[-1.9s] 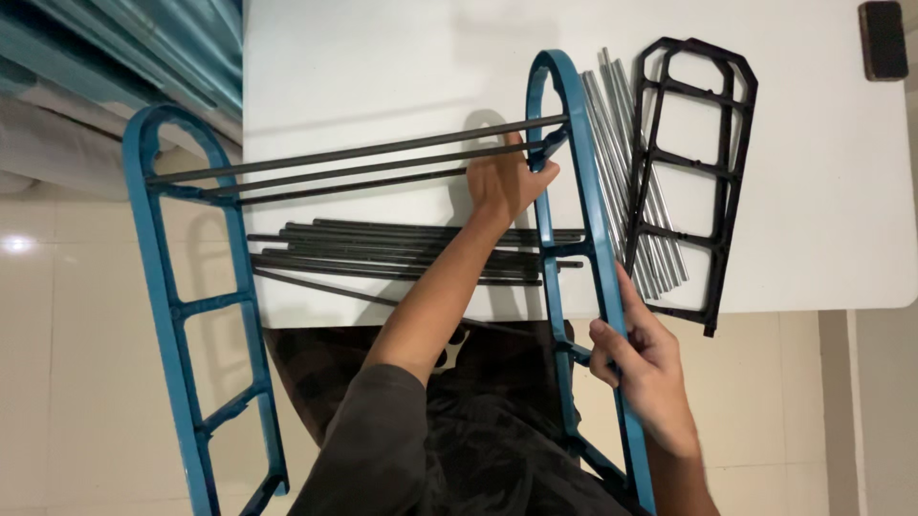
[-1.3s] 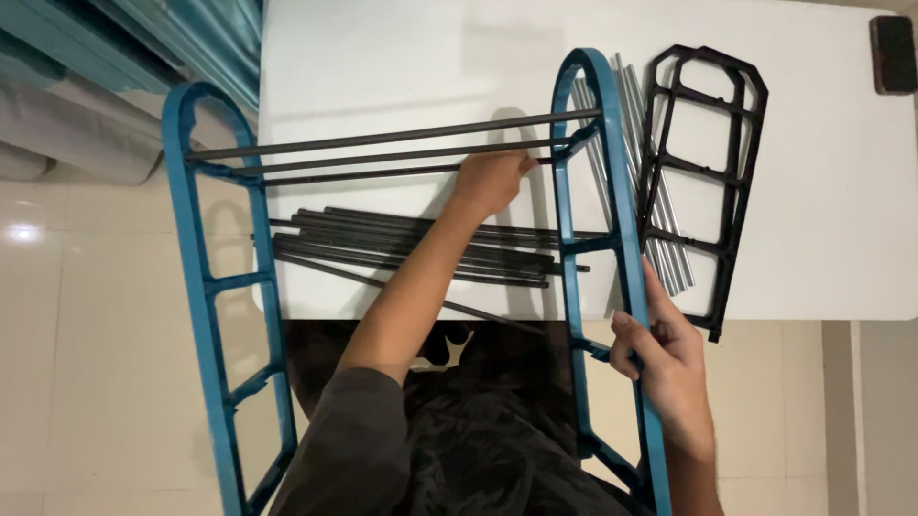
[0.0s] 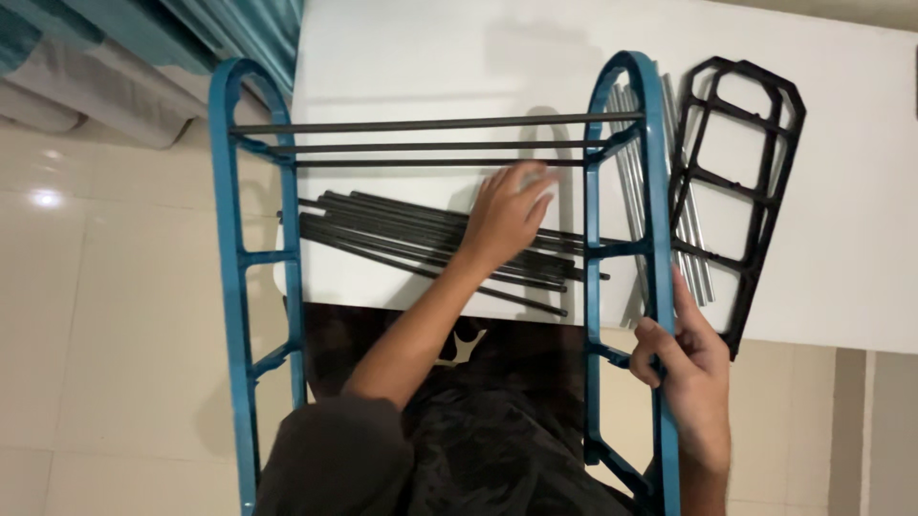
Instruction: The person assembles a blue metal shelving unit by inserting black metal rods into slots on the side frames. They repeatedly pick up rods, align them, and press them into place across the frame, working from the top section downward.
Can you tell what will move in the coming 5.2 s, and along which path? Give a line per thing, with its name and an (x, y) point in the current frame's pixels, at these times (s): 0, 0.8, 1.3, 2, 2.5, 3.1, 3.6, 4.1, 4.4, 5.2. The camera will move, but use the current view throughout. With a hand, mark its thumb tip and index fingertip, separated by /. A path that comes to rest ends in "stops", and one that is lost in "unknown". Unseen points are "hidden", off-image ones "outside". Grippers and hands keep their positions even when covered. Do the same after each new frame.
blue side frame: (267, 280) (269, 270) (269, 270) (283, 272) (285, 271) (294, 251) (287, 243) (315, 245) (310, 251) (309, 254)
blue side frame: (625, 265) (615, 268) (628, 256) (620, 254) (619, 252) (608, 221) stops
black metal rod: (442, 163) (442, 163) (442, 163) (442, 162) (442, 163) (439, 140) stops
black metal rod: hidden hidden hidden hidden hidden hidden hidden (499, 193) (497, 198) (466, 217)
left hand: (551, 199)/(556, 180) (117, 412)/(159, 405) (214, 145)/(234, 128) (234, 129)/(272, 134) (244, 120)/(274, 129) (229, 227)/(254, 199) (278, 320)/(303, 297) (316, 284)/(315, 273) (313, 267)/(296, 239) (305, 250)/(304, 229)
right hand: (646, 324)/(668, 264) (655, 300)/(677, 259) (693, 178)/(671, 176) (651, 120)/(616, 129) (635, 108)/(617, 120) (698, 71)/(671, 53) (465, 196)/(479, 181) (478, 192)/(477, 182) (475, 198)/(477, 185) (419, 230)/(408, 217)

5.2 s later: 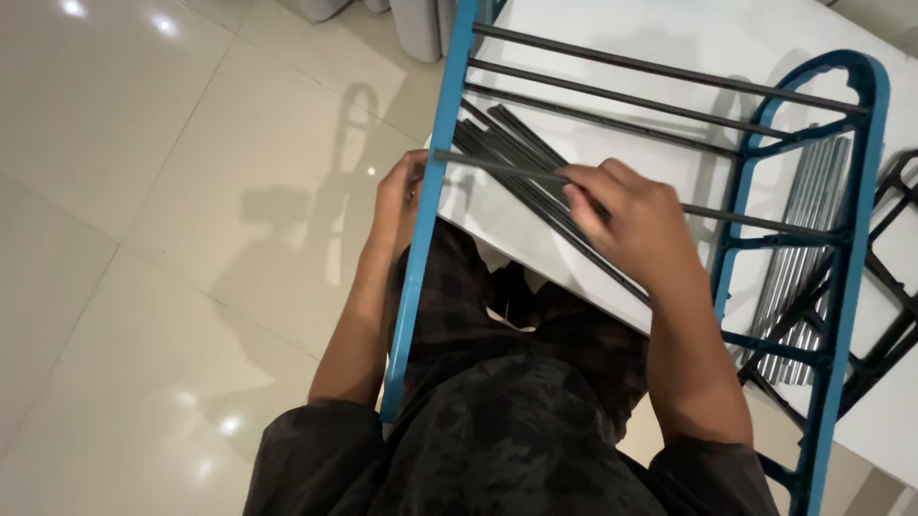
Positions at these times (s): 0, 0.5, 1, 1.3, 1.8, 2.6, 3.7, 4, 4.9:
blue side frame: (789, 258) (789, 258) (789, 258) (789, 258) (789, 258) (803, 242) stops
black metal rod: (631, 198) (612, 213) (583, 231) (586, 231) (581, 231) (583, 215) (582, 208) (586, 206) (590, 209)
right hand: (575, 194)/(570, 176) (559, 209)/(558, 200) (555, 229)/(549, 223) (560, 229)/(555, 224) (558, 231)/(553, 227) (554, 215)/(551, 207) (529, 205)/(525, 195) stops

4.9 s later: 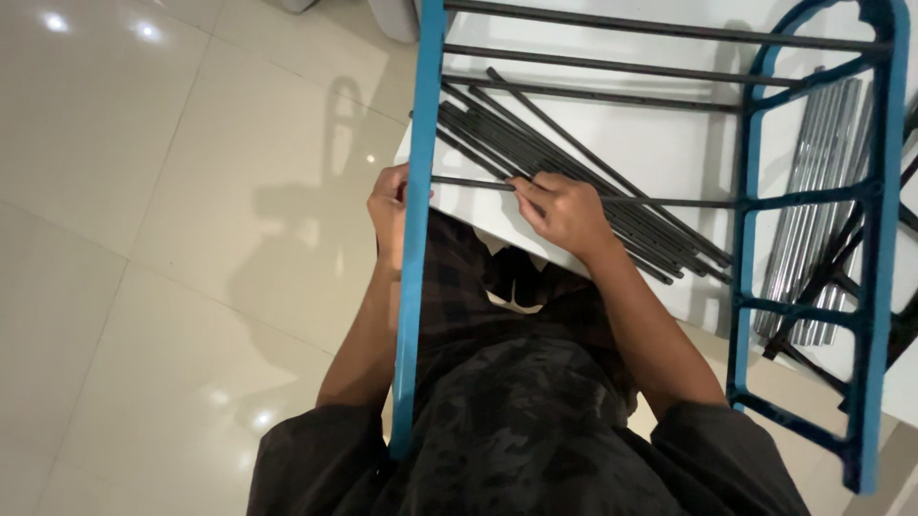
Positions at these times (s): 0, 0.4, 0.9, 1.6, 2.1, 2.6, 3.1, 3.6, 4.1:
blue side frame: (420, 179) (434, 169) (444, 160) (441, 165) (438, 165) (425, 166) (419, 161) (416, 157) (426, 158)
blue side frame: (812, 212) (812, 212) (818, 211) (810, 206) (817, 207) (803, 194) stops
black metal rod: hidden hidden hidden hidden (548, 208) (550, 215) (544, 244) (593, 306) (608, 242)
left hand: (419, 178)/(420, 166) (422, 176)/(425, 165) (418, 175)/(424, 166) (415, 175)/(419, 174) (420, 168)/(416, 168) (419, 168)/(416, 160) (414, 164)/(416, 156) (412, 165)/(417, 154) (417, 156)/(414, 130)
right hand: (518, 193)/(513, 182) (524, 194)/(520, 179) (755, 218)/(787, 219) (731, 190)/(743, 199) (696, 208)/(761, 200) (565, 236)/(567, 219) (569, 278)/(579, 258) (588, 315)/(589, 295) (598, 248)/(598, 229)

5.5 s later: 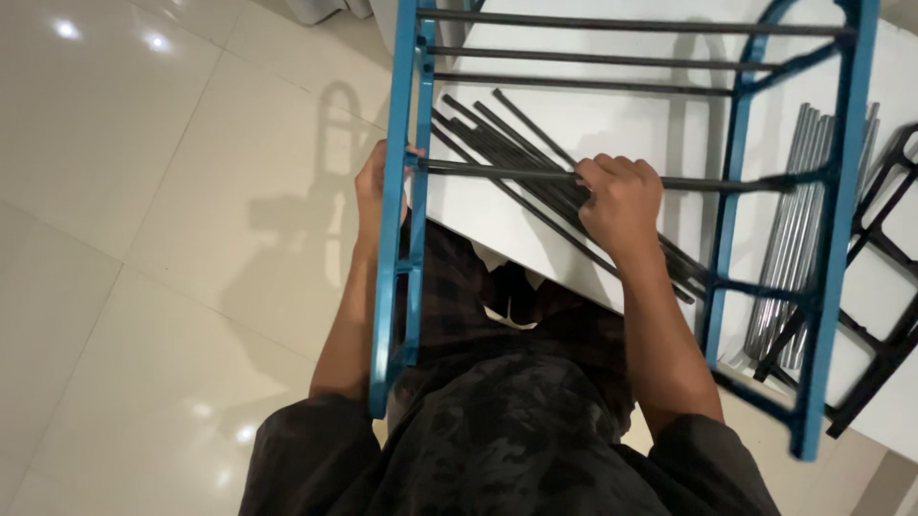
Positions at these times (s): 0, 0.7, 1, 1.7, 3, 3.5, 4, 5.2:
blue side frame: (403, 165) (473, 186) (473, 186) (505, 150) (454, 165) (446, 163) (422, 183) (400, 161)
black metal rod: (605, 178) (608, 170) (614, 172) (578, 174) (565, 179) (571, 177) (584, 164) (584, 164)
black metal rod: (552, 225) (552, 225) (552, 225) (552, 225) (552, 225) (552, 225) (567, 223) (626, 312)
left hand: (406, 165)/(416, 151) (378, 144)/(385, 128) (502, 86)/(532, 81) (740, 184)/(744, 171) (737, 181)/(747, 176) (741, 181)/(762, 157) (621, 88)/(624, 67) (392, 121)/(387, 97)
right hand: (602, 187)/(586, 184) (641, 188)/(640, 175) (764, 180)/(806, 169) (763, 174)/(768, 158) (763, 182)/(771, 167) (755, 181)/(764, 164) (609, 242)/(619, 226) (611, 315)/(616, 304)

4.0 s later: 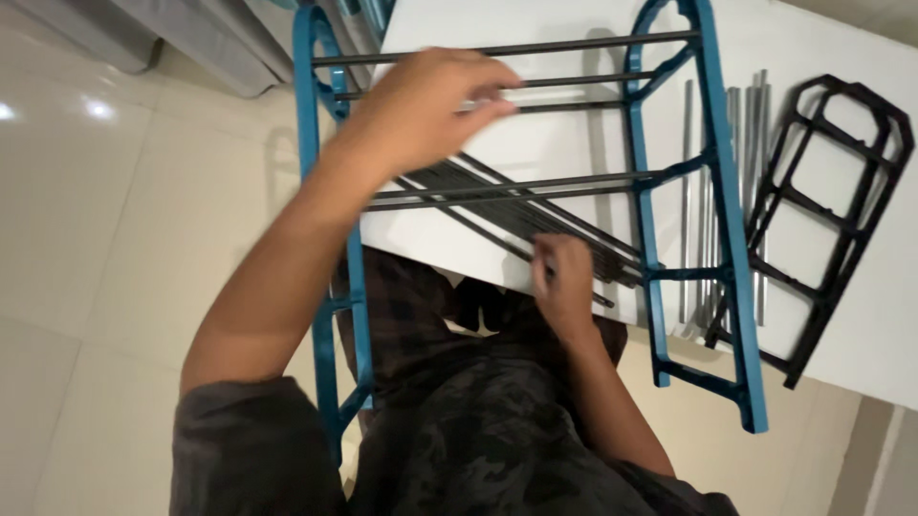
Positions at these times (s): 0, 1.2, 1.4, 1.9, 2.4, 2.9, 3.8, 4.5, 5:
blue side frame: (330, 229) (312, 209) (312, 207) (315, 206) (318, 204) (315, 205) (317, 209) (332, 207) (330, 209)
black metal rod: (495, 239) (563, 317) (543, 294) (507, 208) (521, 201) (517, 178) (522, 163) (509, 158) (510, 159)
left hand: (502, 112)/(505, 91) (295, 172)/(290, 148) (296, 171)/(291, 147) (303, 175)/(298, 148) (303, 173)/(300, 148) (304, 175)/(301, 151) (322, 142)/(306, 104) (683, 152)/(692, 121) (673, 145)/(693, 127)
right hand: (539, 250)/(544, 234) (551, 322)/(557, 309) (538, 303)/(545, 281) (521, 207)/(513, 193) (525, 200)/(517, 191) (521, 175)/(507, 173) (557, 176)/(551, 165) (713, 146)/(725, 121) (719, 147)/(727, 124)

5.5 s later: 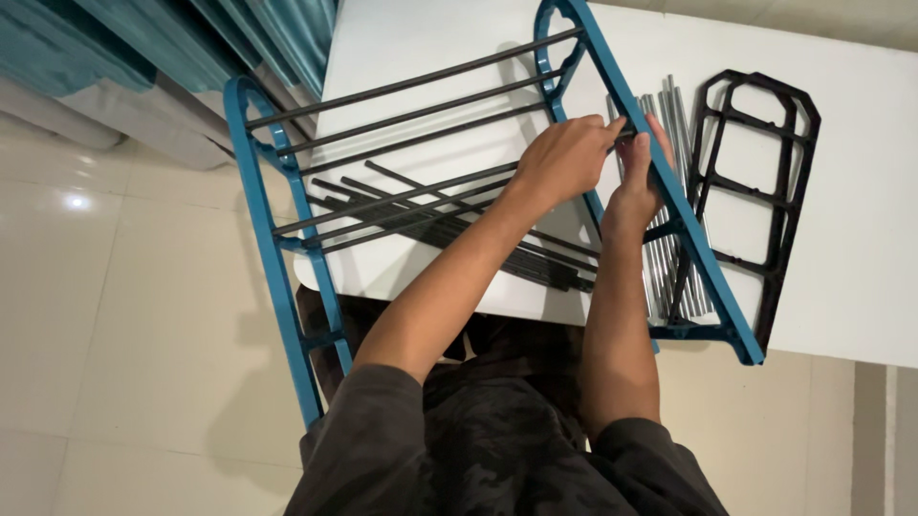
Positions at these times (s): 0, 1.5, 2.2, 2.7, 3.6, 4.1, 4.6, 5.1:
blue side frame: (293, 255) (289, 264) (283, 262) (278, 257) (275, 258) (277, 250) (274, 242) (278, 261)
blue side frame: (628, 172) (628, 172) (618, 178) (614, 178) (610, 181) stops
black metal rod: (455, 202) (455, 202) (455, 202) (455, 202) (439, 208) (441, 208) (439, 186) (438, 177)
left hand: (592, 147)/(617, 120) (619, 133)/(616, 129) (607, 142)/(603, 146) (600, 174)/(610, 155) (572, 175)/(580, 165) (573, 175)/(578, 172) (570, 178)/(575, 175) (567, 165)/(569, 166)
right hand: (645, 138)/(649, 117) (646, 143)/(650, 120) (632, 146)/(639, 125) (624, 146)/(637, 124) (595, 158)/(594, 152) (604, 155)/(594, 159) stops

